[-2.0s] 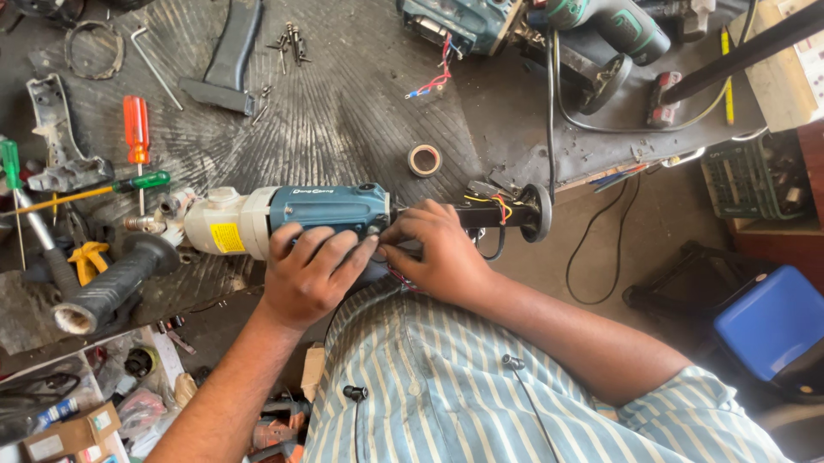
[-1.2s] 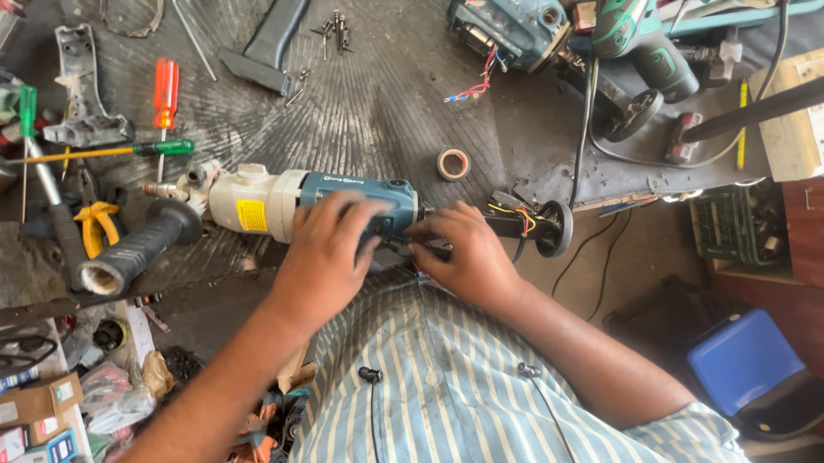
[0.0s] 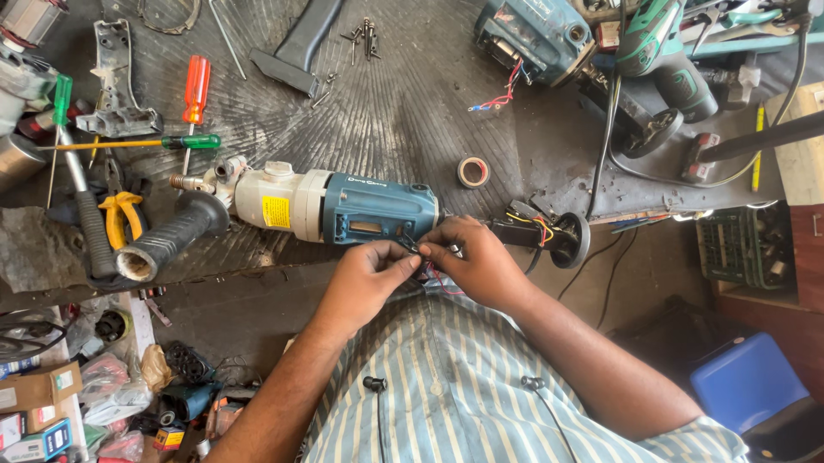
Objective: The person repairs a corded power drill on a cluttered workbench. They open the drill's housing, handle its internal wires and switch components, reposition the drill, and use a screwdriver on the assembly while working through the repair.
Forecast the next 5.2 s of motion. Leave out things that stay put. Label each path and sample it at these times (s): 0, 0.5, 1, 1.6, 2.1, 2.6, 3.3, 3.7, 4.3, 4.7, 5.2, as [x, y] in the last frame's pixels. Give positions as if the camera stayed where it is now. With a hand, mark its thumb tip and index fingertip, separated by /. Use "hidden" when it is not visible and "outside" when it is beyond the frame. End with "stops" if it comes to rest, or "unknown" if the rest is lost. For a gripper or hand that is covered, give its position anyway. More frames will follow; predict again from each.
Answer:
left hand: [415, 260]/[416, 264] [394, 246]/[395, 254] [403, 258]/[400, 232] [404, 255]/[416, 234] [410, 260]/[413, 234] [394, 262]/[395, 238] [416, 269]/[405, 242] [409, 261]/[404, 258] [399, 247]/[401, 254] [404, 249]/[413, 237] [405, 258]/[401, 244]
right hand: [424, 252]/[427, 245] [425, 261]/[429, 253] [422, 264]/[428, 257] [430, 262]/[440, 257] [426, 256]/[435, 248] [421, 253]/[424, 247] [423, 247]/[419, 245] [422, 255]/[422, 247] [420, 260]/[425, 256] [419, 263]/[424, 258] [424, 264]/[435, 256]

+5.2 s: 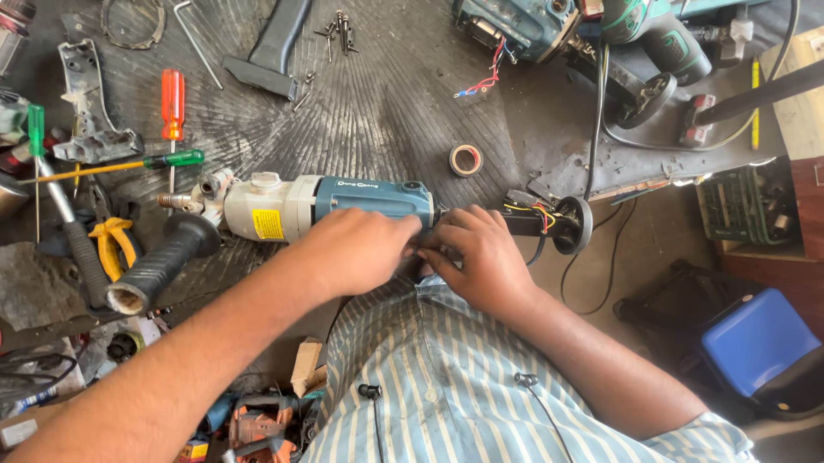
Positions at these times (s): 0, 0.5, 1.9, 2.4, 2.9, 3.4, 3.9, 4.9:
black switch module with red wires: hidden hidden [385, 302] [339, 273] [342, 249] [342, 231] [363, 245] [364, 244]
left hand: [405, 255]/[400, 240] [396, 244]/[402, 239] [345, 286]/[368, 262] [326, 285]/[337, 264] [323, 250]/[328, 247] [327, 236]/[314, 229] [356, 263]/[355, 232] [355, 267]/[363, 226]
right hand: [426, 259]/[435, 250] [420, 259]/[425, 251] [366, 337]/[391, 289] [341, 307]/[347, 286] [348, 273]/[356, 238] [392, 271]/[376, 222] [414, 268]/[392, 233] [442, 302]/[455, 288]

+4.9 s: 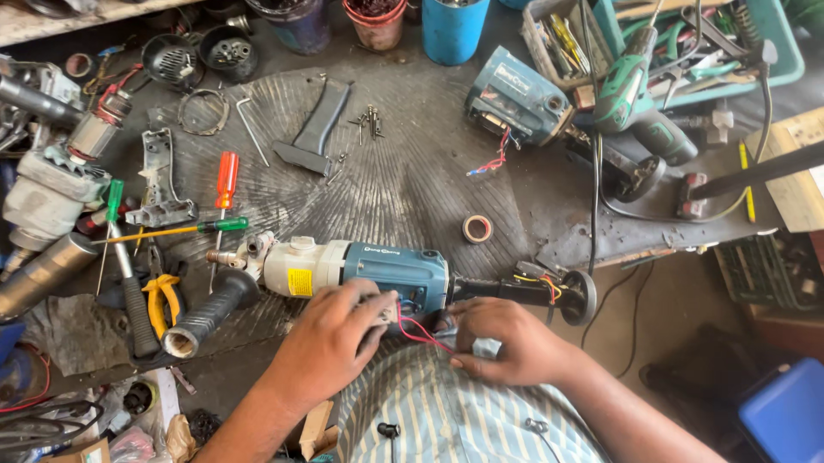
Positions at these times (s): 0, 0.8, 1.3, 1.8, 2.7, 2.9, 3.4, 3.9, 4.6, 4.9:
black switch module with red wires: [386, 313] [378, 334] [384, 306] [384, 305] [402, 331] [382, 337] [366, 307] [378, 306] [366, 295] [382, 263]
left hand: [377, 333]/[386, 296] [381, 351]/[367, 324] [383, 329]/[358, 295] [405, 321]/[380, 310] [410, 343]/[396, 318] [387, 342]/[375, 317] [370, 317]/[364, 292] [377, 321]/[370, 290] [361, 310]/[356, 274] [368, 289]/[373, 250]
right hand: [456, 369]/[468, 355] [400, 350]/[407, 321] [408, 319]/[400, 301] [410, 308]/[404, 297] [432, 324]/[426, 309] [423, 323]/[429, 307] [413, 316]/[407, 278] [384, 326]/[387, 298] [387, 316]/[384, 289] [388, 284]/[393, 249]

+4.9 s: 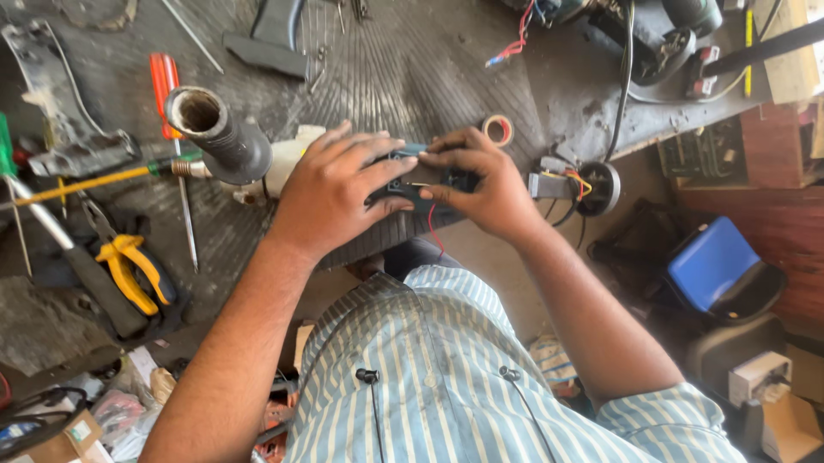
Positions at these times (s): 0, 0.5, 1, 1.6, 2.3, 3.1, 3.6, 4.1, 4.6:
blue and grey corded drill: [373, 170] [380, 160] [378, 155] [377, 157] [386, 164] [383, 160] stops
black switch module with red wires: [418, 176] [420, 160] [424, 156] [422, 166] [421, 160] [423, 165] stops
left hand: [408, 208]/[410, 161] [420, 185]/[392, 125] [424, 172]/[411, 136] [418, 164]/[410, 143] [316, 23]/[316, 27] [391, 170]/[387, 157] [396, 176]/[389, 166] [397, 175]/[393, 156] [409, 174]/[402, 153]
right hand: [425, 199]/[425, 157] [427, 182]/[434, 161] [432, 177]/[438, 138] [433, 187]/[443, 155] [427, 179]/[439, 148] [428, 185]/[432, 149] stops

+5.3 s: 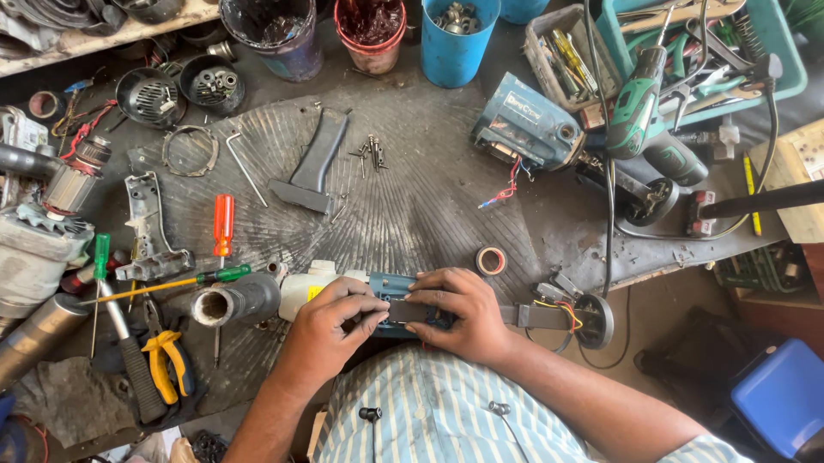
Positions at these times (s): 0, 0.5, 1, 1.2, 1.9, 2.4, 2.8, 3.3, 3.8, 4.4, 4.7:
blue and grey corded drill: [379, 296] [380, 298] [379, 295] [378, 296] [379, 303] [374, 306] [364, 316] [356, 313] [372, 316] stops
black switch module with red wires: [409, 311] [412, 312] [411, 312] [411, 311] [413, 316] [409, 325] [401, 337] [401, 321] stops
left hand: [383, 318]/[381, 304] [387, 323]/[387, 304] [389, 318]/[382, 306] [387, 319]/[386, 305] [392, 320]/[382, 311] [393, 342]/[381, 309] [385, 361]/[372, 289] [397, 355]/[397, 304] [403, 343]/[408, 312] [405, 344]/[404, 313] [405, 343]/[400, 311]
right hand: [413, 327]/[413, 300] [414, 328]/[413, 299] [412, 328]/[413, 299] [412, 328]/[413, 298] [412, 331]/[412, 301] [412, 340]/[413, 309] [408, 272]/[408, 265] [341, 209]/[349, 204] [430, 315]/[429, 297] [429, 336]/[432, 323] [421, 335]/[427, 325]

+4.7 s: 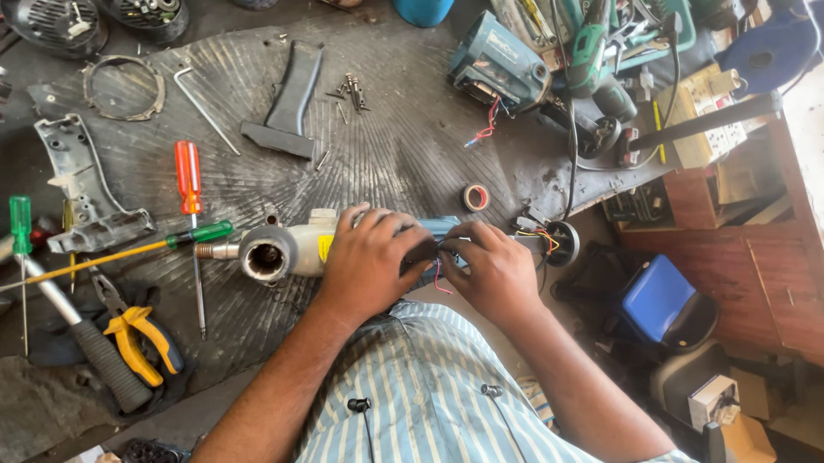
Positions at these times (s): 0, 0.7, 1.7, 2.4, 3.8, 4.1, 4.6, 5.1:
orange-handled screwdriver: [192, 207] [192, 207] [192, 207] [191, 194] [386, 299] [402, 285] [393, 293] [461, 287]
left hand: [429, 266]/[423, 236] [428, 267]/[423, 235] [419, 266]/[421, 232] [210, 179]/[156, 159] [405, 316]/[373, 306] [419, 296]/[411, 313] [393, 325]/[388, 278] [508, 329]/[488, 294]
right hand: [442, 258]/[445, 247] [442, 259]/[444, 247] [441, 255]/[447, 246] [429, 262]/[446, 237] [406, 258]/[409, 244] stops

